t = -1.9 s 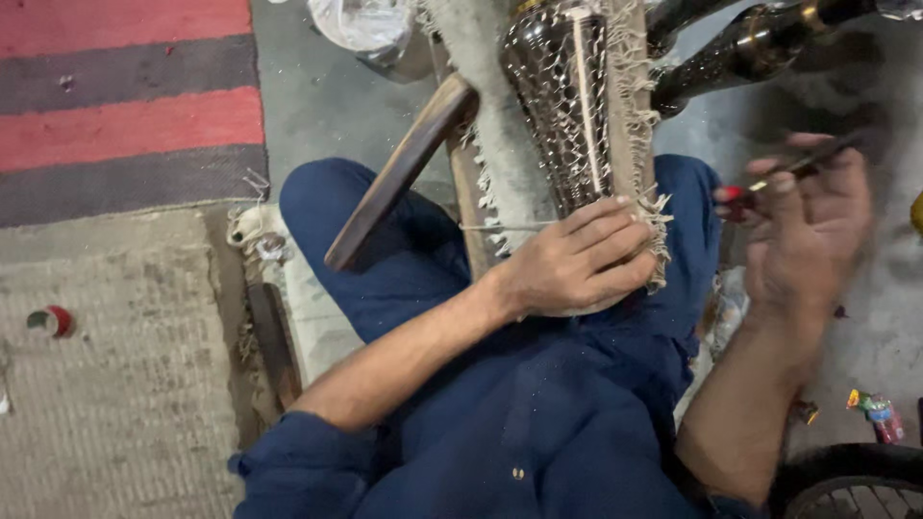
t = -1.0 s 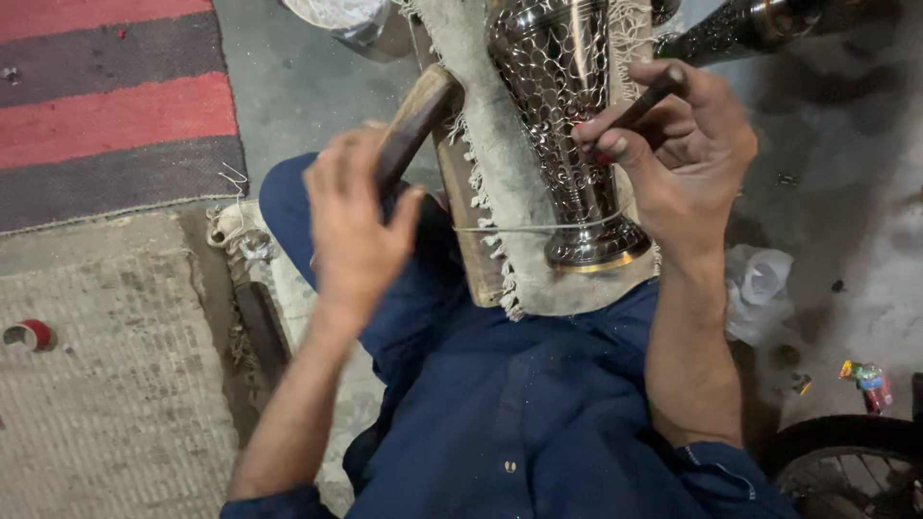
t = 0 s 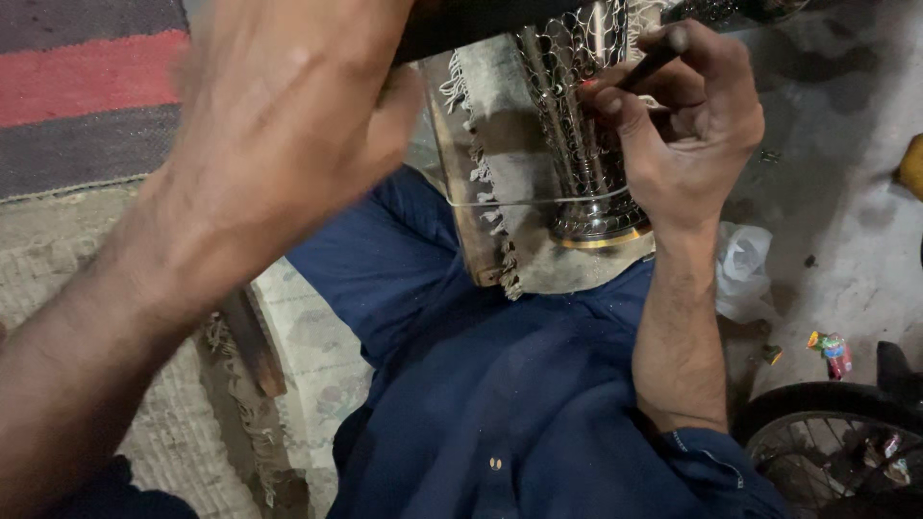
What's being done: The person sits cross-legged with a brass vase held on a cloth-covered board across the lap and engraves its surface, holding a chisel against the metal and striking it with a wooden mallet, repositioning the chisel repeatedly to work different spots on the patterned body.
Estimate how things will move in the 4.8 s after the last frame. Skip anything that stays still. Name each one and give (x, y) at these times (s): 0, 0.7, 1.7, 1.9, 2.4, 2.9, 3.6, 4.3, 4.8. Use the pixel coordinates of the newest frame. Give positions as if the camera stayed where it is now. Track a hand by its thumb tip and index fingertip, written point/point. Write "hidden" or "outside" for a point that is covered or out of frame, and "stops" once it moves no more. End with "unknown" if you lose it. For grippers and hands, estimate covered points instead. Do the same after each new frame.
wooden mallet stick: (433, 26) (428, 31) outside outside outside outside outside (511, 117) (494, 136)
dark metal chisel: (643, 69) (613, 67) (660, 31) (677, 10) outside outside outside (712, 31) (658, 85)
left hand: (385, 59)/(401, 5) (376, 30)/(402, 11) outside outside outside outside outside (567, 199)/(546, 130) (498, 213)/(477, 144)
right hand: (617, 81)/(663, 42) (597, 72)/(634, 47) (624, 49)/(669, 3) (648, 26)/outside outside outside outside (714, 54)/outside (670, 101)/(672, 52)

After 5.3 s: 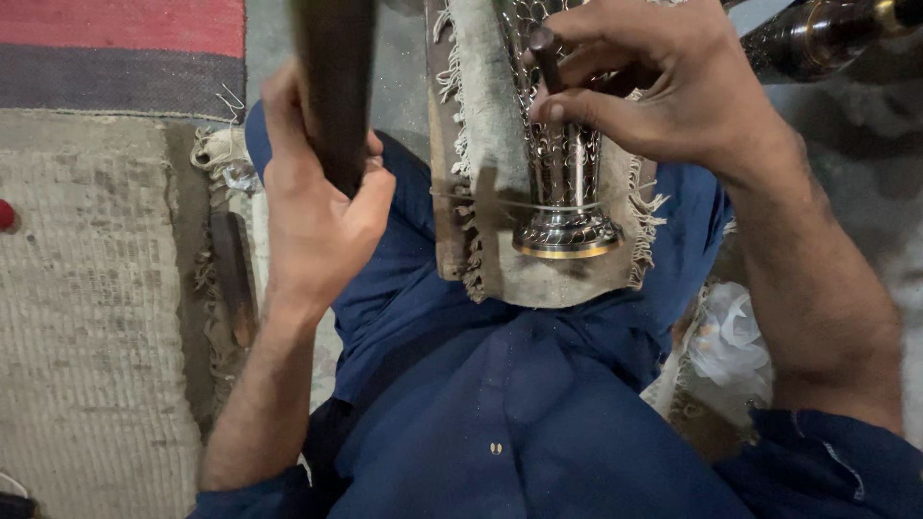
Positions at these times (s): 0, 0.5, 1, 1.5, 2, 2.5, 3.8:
wooden mallet stick: (337, 94) (405, 125) (403, 122) (347, 89) (387, 54) outside outside
dark metal chisel: (549, 69) (536, 114) (541, 117) (547, 100) (560, 53) outside outside
left hand: (370, 165)/(311, 68) (372, 183)/(365, 104) (353, 174)/(361, 95) (340, 154)/(330, 58) (322, 121)/outside (298, 25)/outside (332, 70)/outside
right hand: (569, 104)/(557, 41) (558, 138)/(552, 86) (561, 145)/(555, 96) (566, 122)/(548, 69) (577, 75)/(550, 0) outside outside

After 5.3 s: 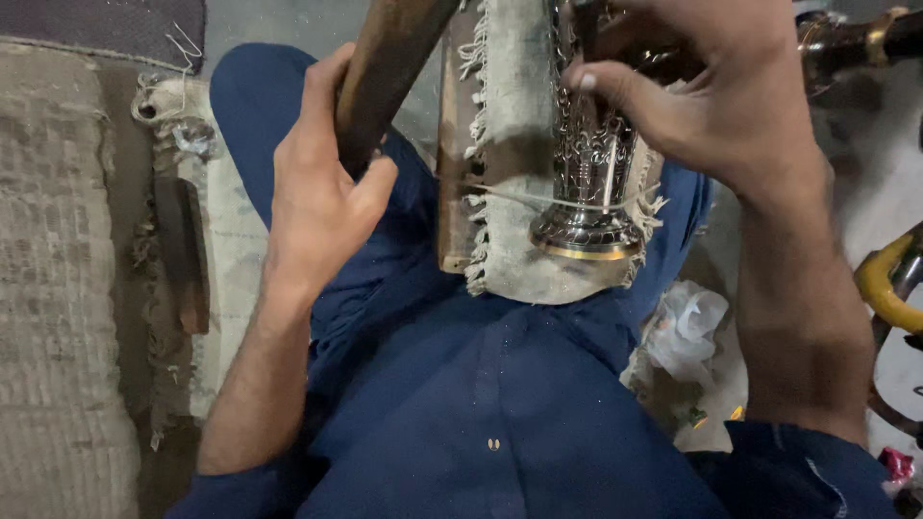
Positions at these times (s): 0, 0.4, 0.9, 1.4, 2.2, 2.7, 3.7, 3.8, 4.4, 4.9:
wooden mallet stick: (382, 75) (407, 63) (366, 21) (345, 12) outside outside (281, 21) outside outside outside
dark metal chisel: (586, 36) (586, 30) (591, 1) outside outside outside outside outside outside outside
left hand: (380, 149)/(348, 65) (370, 135)/(375, 29) (363, 98)/outside (361, 71)/outside (353, 63)/outside (347, 47)/outside (345, 120)/(308, 47) (359, 117)/(315, 44) (379, 8)/outside outside
right hand: (594, 80)/(608, 40) (603, 65)/(607, 27) (616, 46)/outside (604, 16)/outside (614, 4)/outside (621, 0)/outside outside outside outside outside

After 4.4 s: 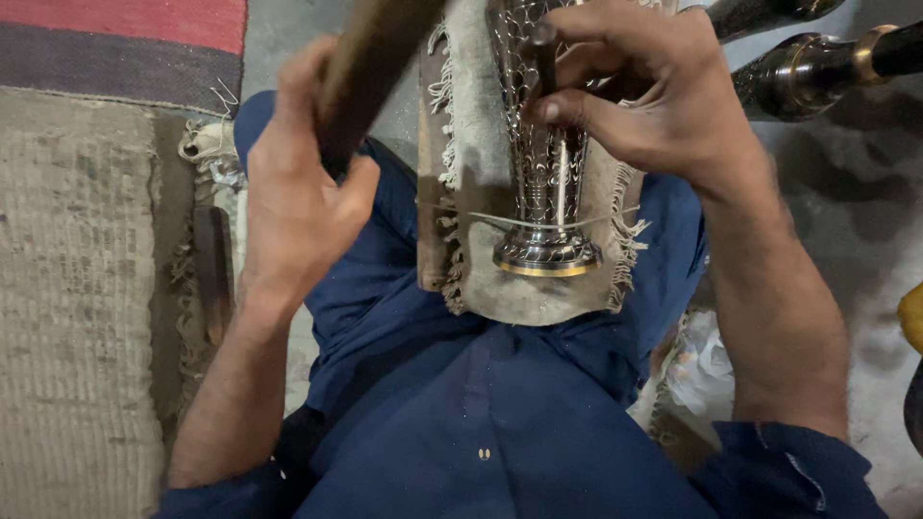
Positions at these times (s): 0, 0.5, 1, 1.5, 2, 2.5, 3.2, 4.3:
wooden mallet stick: (363, 84) (376, 66) (343, 76) (383, 70) (375, 50) (365, 54) (359, 122) (378, 48)
dark metal chisel: (545, 66) (538, 71) (540, 76) (539, 72) (541, 83) (543, 83) (545, 44) (531, 55)
left hand: (357, 152)/(319, 58) (354, 138)/(352, 32) (347, 122)/(331, 22) (319, 115)/(348, 16) (341, 115)/(346, 1) (348, 107)/(347, 12) (330, 164)/(347, 79) (360, 110)/(333, 2)
right hand: (548, 102)/(552, 41) (543, 107)/(542, 47) (555, 104)/(543, 44) (555, 107)/(545, 42) (558, 107)/(535, 59) (559, 113)/(536, 51) (548, 79)/(535, 22) (544, 89)/(537, 16)

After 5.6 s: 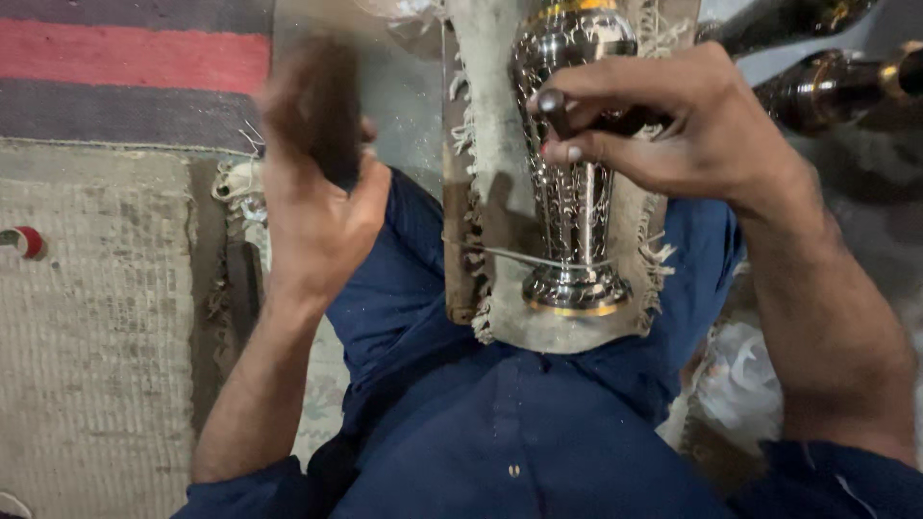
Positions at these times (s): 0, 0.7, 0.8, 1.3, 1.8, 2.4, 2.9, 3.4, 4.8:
wooden mallet stick: (335, 123) (343, 102) (301, 95) (390, 152) (317, 203) (346, 146) (354, 139) (407, 135) (333, 132)
dark metal chisel: (557, 118) (559, 98) (553, 100) (563, 83) (530, 103) (529, 102) (528, 103) (530, 101) (533, 110)
left hand: (374, 155)/(344, 66) (381, 160)/(331, 82) (381, 157)/(309, 86) (357, 199)/(361, 121) (420, 252)/(366, 179) (384, 193)/(340, 135) (392, 188)/(331, 108) (382, 179)/(370, 99) (378, 170)/(326, 110)
right hand: (569, 140)/(546, 85) (578, 127)/(562, 70) (570, 128)/(548, 67) (582, 114)/(570, 69) (549, 146)/(528, 68) (557, 140)/(534, 68) (552, 142)/(525, 69) (556, 141)/(528, 75) (563, 139)/(525, 77)

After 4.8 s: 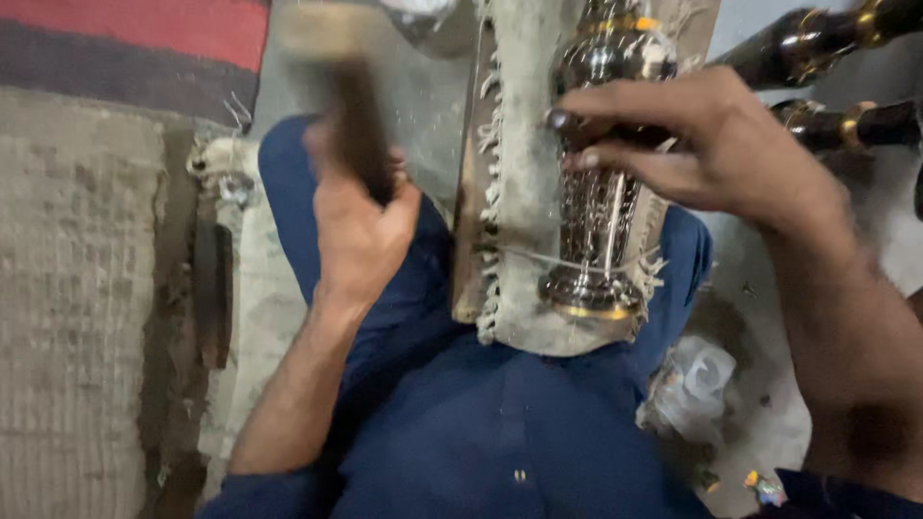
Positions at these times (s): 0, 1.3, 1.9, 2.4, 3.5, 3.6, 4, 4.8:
wooden mallet stick: (361, 130) (347, 159) (305, 203) (330, 164) (301, 169) (303, 165) (271, 181) (382, 162)
dark metal chisel: (570, 133) (704, 59) (761, 197) hidden hidden hidden hidden (725, 310)
left hand: (400, 172)/(356, 107) (375, 227)/(350, 173) (333, 221)/(319, 191) (344, 187)/(340, 152) (327, 204)/(308, 187) (328, 200)/(308, 191) (298, 181)/(302, 146) (425, 187)/(412, 120)
right hand: (593, 162)/(567, 102) (680, 82)/(698, 60) (754, 163)/(755, 194) (687, 362)/(666, 342) (723, 398)/(732, 388) (746, 392)/(763, 379) (834, 378)/(898, 351) (709, 281)/(716, 314)

